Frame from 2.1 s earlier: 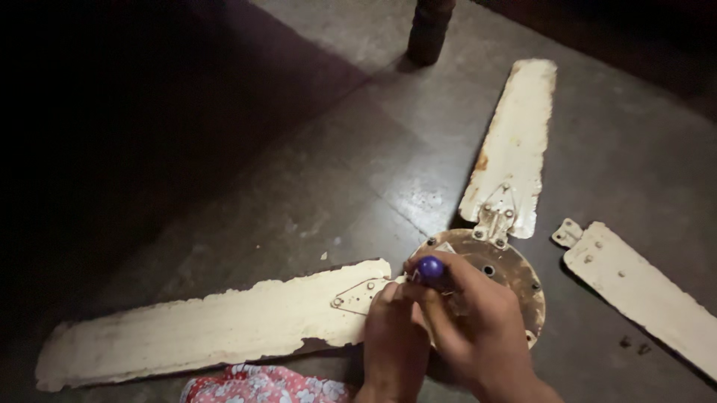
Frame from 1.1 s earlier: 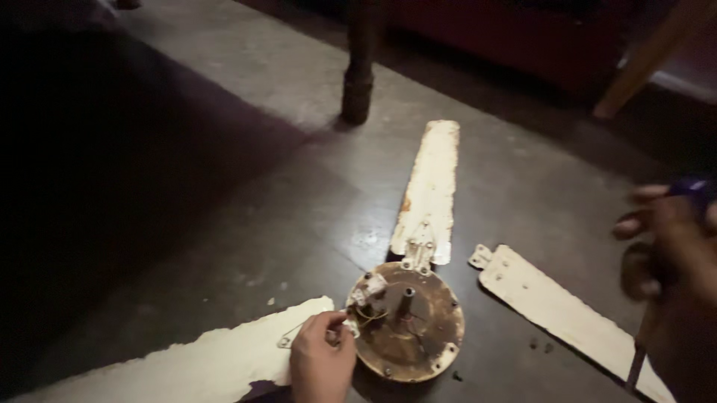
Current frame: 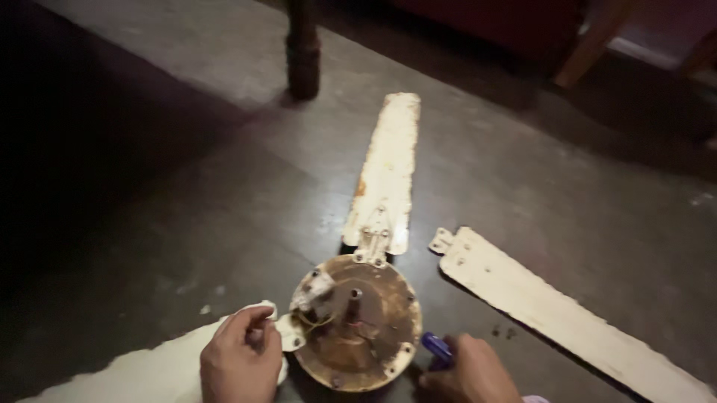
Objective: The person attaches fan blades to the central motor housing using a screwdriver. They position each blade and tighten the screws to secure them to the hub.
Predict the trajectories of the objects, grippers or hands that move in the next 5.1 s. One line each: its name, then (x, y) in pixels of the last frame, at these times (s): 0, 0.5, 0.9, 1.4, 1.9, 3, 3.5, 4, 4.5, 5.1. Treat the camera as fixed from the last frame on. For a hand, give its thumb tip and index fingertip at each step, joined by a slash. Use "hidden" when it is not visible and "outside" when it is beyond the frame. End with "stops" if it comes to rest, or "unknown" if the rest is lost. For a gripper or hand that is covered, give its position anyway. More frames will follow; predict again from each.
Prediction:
blue-handled screwdriver: (440, 351) (443, 339) (444, 330) (461, 311) (462, 307) (317, 297) (321, 276) (320, 207) (354, 229) (356, 235)
worn white fan blade: (151, 377) (95, 397) outside (105, 393) (124, 384) outside outside outside (80, 397) (92, 390)
round fan motor housing with blade: (355, 324) (355, 324) (355, 324) (355, 324) (355, 324) (355, 324) (355, 324) (355, 324) (365, 305) (370, 312)
left hand: (272, 321)/(268, 308) (279, 321)/(276, 291) (294, 323)/(295, 291) (312, 313)/(312, 280) (318, 303)/(319, 271) (271, 308)/(262, 276) (261, 291)/(263, 291) (259, 290)/(261, 286) (262, 291)/(258, 291) (264, 292)/(259, 293)
right hand: (426, 380)/(443, 357) (419, 363)/(431, 359) (433, 354)/(453, 351) (446, 332)/(465, 332) (449, 323)/(463, 325) (311, 322)/(298, 298) (314, 287)/(327, 282) (330, 230)/(326, 215) (340, 252)/(343, 247) (342, 250)/(348, 252)

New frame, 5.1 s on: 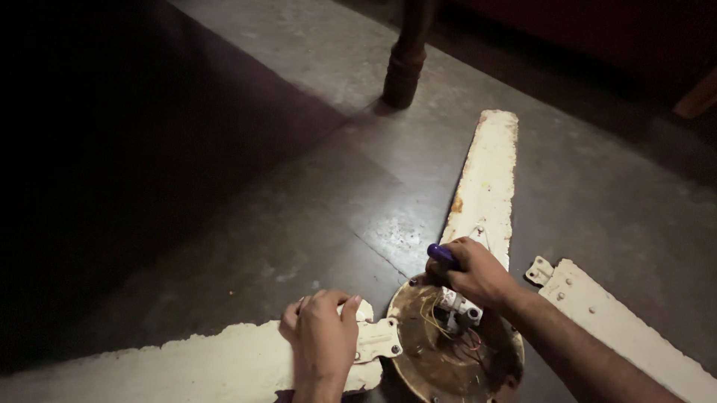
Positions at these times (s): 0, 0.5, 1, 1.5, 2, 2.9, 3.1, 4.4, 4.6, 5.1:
blue-handled screwdriver: (446, 257) (442, 261) (439, 262) (438, 261) (459, 222) (397, 312) (393, 313) (400, 301) stops
worn white fan blade: (202, 369) (192, 367) (192, 363) (202, 362) (195, 374) (169, 379) (169, 378) (173, 378) (176, 378) (171, 391)
left hand: (356, 302)/(349, 302) (354, 296)/(347, 298) (356, 295)/(349, 300) (360, 296)/(352, 301) (356, 297)/(352, 295) (368, 317)/(375, 300) (362, 318)/(373, 296) (371, 326)/(377, 311) (373, 327)/(379, 313) (375, 328)/(379, 319)
right hand: (430, 271)/(434, 273) (430, 278)/(428, 268) (429, 279)/(426, 269) (434, 276)/(428, 265) (439, 237)/(435, 229) (402, 325)/(400, 318) (402, 329)/(401, 319) (401, 314)/(409, 310) stops

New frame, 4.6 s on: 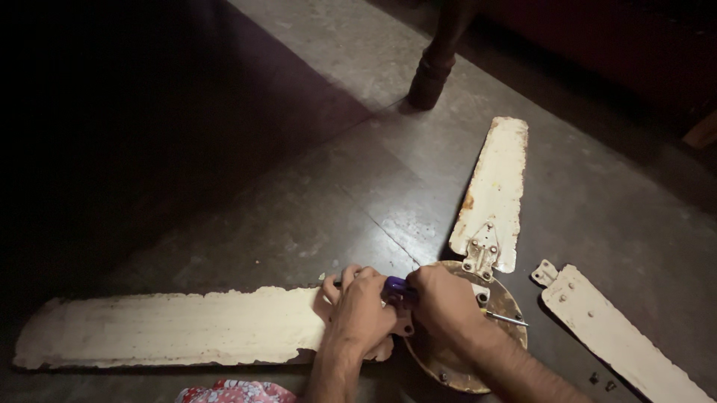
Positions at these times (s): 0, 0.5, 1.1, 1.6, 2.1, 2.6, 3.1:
blue-handled screwdriver: (408, 289) (407, 289) (408, 287) (407, 290) (401, 278) (443, 257) (528, 293)
worn white fan blade: (207, 328) (203, 339) (206, 349) (207, 353) (208, 348) (211, 344) (222, 336)
left hand: (386, 307)/(392, 296) (388, 308)/(391, 301) (379, 311)/(388, 305) (382, 309)/(389, 298) (386, 311)/(397, 294) (413, 318)/(411, 301) (411, 312)/(408, 307)
right hand: (410, 298)/(413, 294) (414, 301)/(417, 295) (413, 299)/(415, 294) (404, 305)/(421, 294) (405, 296)/(421, 287) (425, 277)/(434, 277) (563, 264)/(530, 271)

